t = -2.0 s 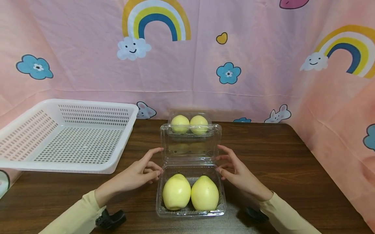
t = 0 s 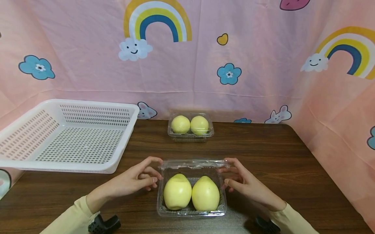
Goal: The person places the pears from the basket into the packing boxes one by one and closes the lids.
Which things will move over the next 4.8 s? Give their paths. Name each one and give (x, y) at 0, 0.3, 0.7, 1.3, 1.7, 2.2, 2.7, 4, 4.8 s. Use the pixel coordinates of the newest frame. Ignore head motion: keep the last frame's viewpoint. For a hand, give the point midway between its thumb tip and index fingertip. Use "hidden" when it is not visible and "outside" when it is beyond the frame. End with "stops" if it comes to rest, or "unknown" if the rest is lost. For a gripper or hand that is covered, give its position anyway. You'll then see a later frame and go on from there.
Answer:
clear plastic clamshell box with two pears: (192, 189) (192, 189) (191, 190) (191, 190) (191, 190) (191, 190) (192, 185) (193, 176) (193, 176)
left hand: (155, 170) (154, 172) (154, 174) (153, 176) (153, 183) (156, 188) (159, 182) (162, 172) (162, 173)
right hand: (217, 170) (217, 173) (217, 175) (216, 178) (216, 182) (215, 187) (215, 182) (214, 173) (213, 173)

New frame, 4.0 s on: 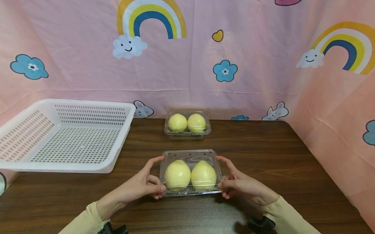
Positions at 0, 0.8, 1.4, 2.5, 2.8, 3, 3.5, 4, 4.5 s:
clear plastic clamshell box with two pears: (190, 174) (190, 174) (190, 174) (190, 164) (189, 160) (189, 158) (188, 154) stops
left hand: (160, 171) (159, 171) (160, 172) (160, 161) (160, 158) (159, 156) (159, 152) stops
right hand: (211, 170) (210, 171) (210, 171) (209, 162) (208, 158) (208, 156) (207, 153) stops

